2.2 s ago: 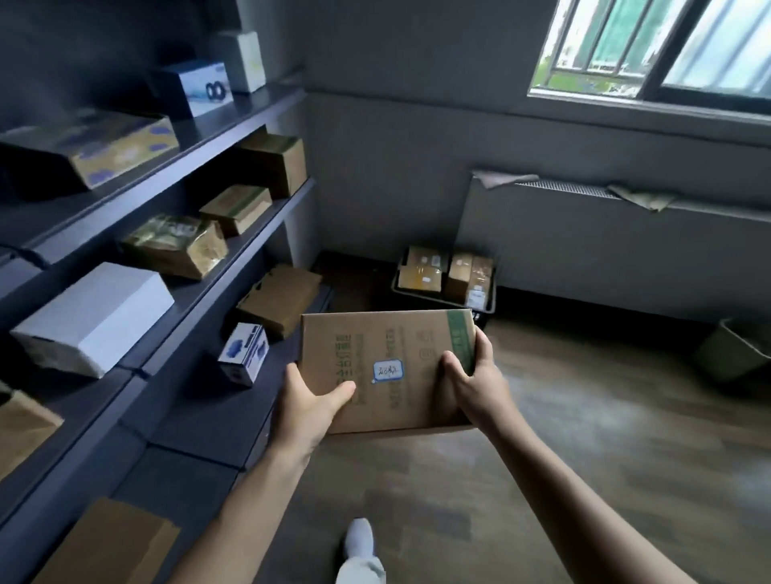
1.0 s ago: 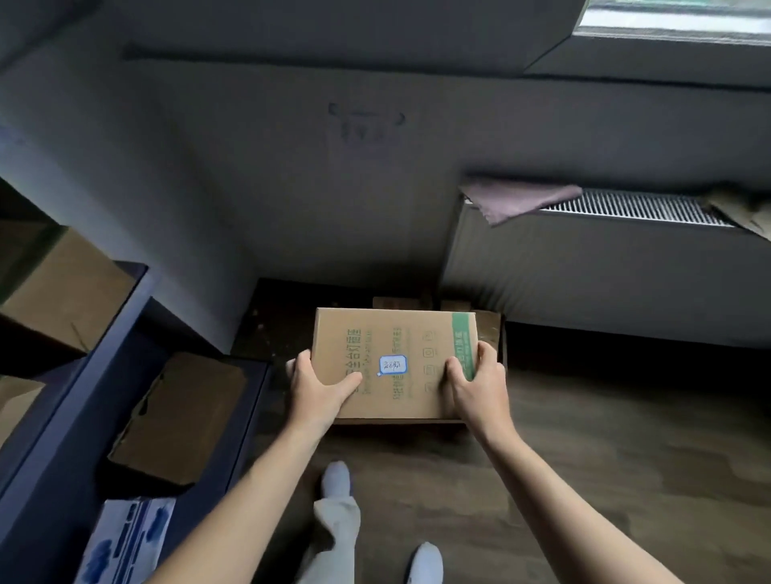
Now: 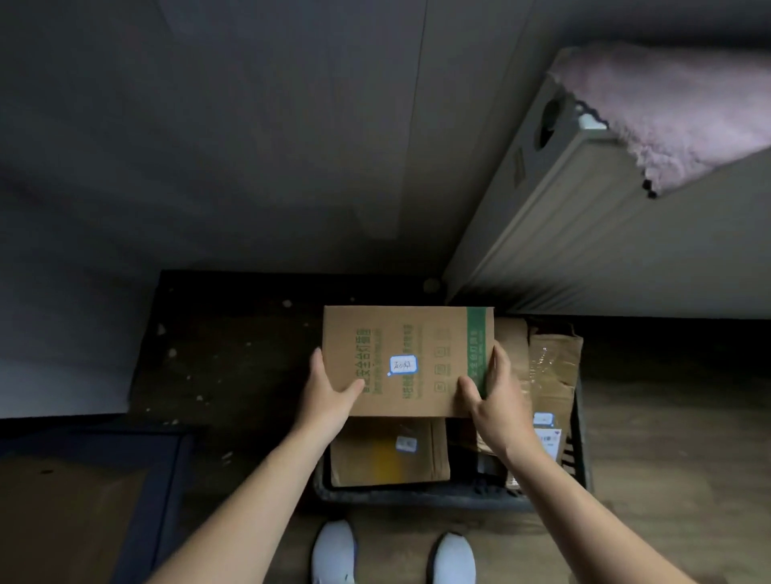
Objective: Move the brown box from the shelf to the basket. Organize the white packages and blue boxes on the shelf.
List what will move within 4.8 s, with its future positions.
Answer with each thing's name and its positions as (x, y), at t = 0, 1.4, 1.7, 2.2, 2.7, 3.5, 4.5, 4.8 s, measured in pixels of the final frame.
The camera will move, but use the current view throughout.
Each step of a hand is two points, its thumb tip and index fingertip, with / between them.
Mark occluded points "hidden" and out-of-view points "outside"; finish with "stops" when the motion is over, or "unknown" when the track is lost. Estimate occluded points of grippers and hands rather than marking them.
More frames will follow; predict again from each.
brown cardboard box with green stripe: (408, 361) outside outside hidden hidden hidden hidden hidden

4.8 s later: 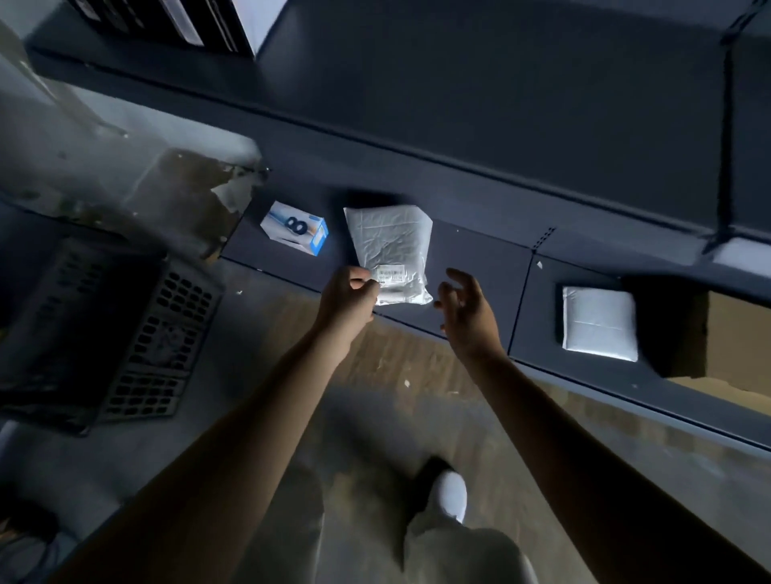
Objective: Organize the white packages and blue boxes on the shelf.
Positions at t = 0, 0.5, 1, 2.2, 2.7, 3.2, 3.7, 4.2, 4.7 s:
white plastic mailer package: (390, 252) (390, 252) (387, 259) (405, 241) (404, 244) (390, 263) (386, 259) (388, 255) (384, 264)
left hand: (373, 279)/(371, 270) (364, 266)/(367, 270) (381, 275)/(373, 276) (376, 255)/(375, 251) (400, 250)/(394, 243) (393, 262)/(394, 258) (372, 256)/(376, 260) (370, 269)/(368, 258) (365, 270)/(367, 255)
right hand: (438, 282)/(442, 269) (410, 268)/(414, 259) (403, 270)/(414, 267) (421, 259)/(411, 270) (410, 251)/(407, 251) (402, 266)/(392, 259) (414, 254)/(406, 257) (400, 268)/(414, 254) (404, 266)/(412, 253)

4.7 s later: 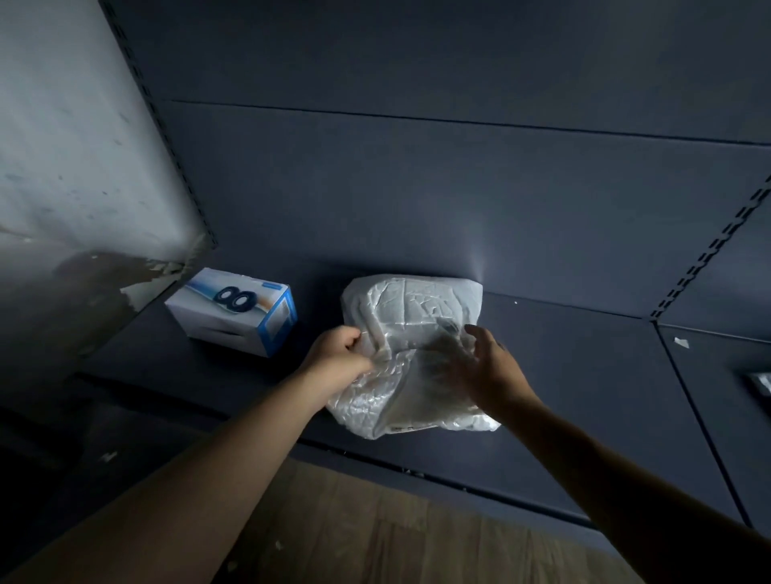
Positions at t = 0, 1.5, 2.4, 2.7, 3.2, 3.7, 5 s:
white plastic mailer package: (410, 353) (397, 365) stops
blue and white speaker box: (231, 311) (217, 313) (312, 291) (340, 289) (299, 259) (296, 275) (330, 297)
left hand: (373, 367)/(374, 337) (166, 311)/(159, 312) (267, 304)/(255, 288) (330, 270)/(312, 255) (310, 247)/(283, 241) (266, 246)/(268, 264) (267, 289)/(275, 290)
right hand: (453, 351)/(461, 329) (240, 344)/(277, 285) (348, 302)/(359, 282) (347, 310)/(379, 274) (344, 293)/(340, 267) (360, 304)/(334, 269) (396, 270)/(390, 274)

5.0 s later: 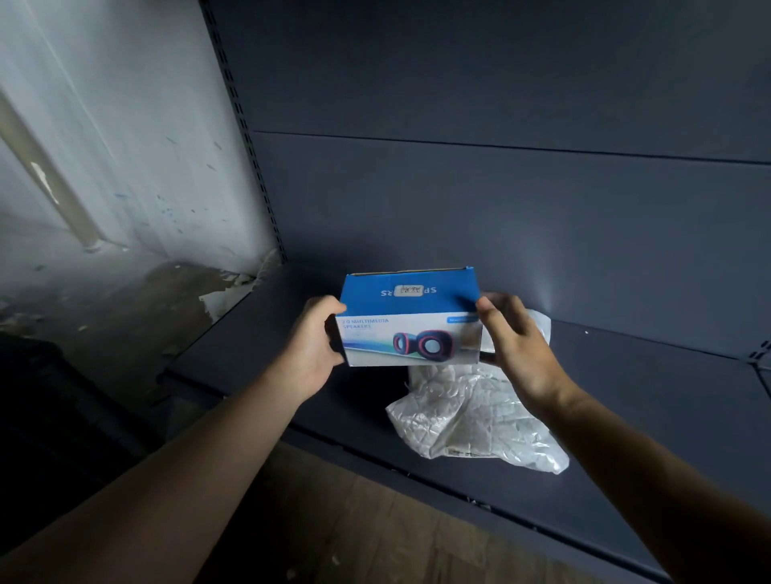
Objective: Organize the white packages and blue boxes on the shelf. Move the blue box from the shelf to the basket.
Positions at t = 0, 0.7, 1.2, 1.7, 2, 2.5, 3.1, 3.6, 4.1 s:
blue and white speaker box: (410, 318) (420, 324) (422, 382) hidden hidden hidden hidden hidden hidden
left hand: (347, 307)/(351, 307) (381, 319)/(355, 312) (357, 326)/(298, 352) unknown
right hand: (476, 295)/(467, 299) (464, 326)/(476, 289) (467, 382)/(504, 381) unknown

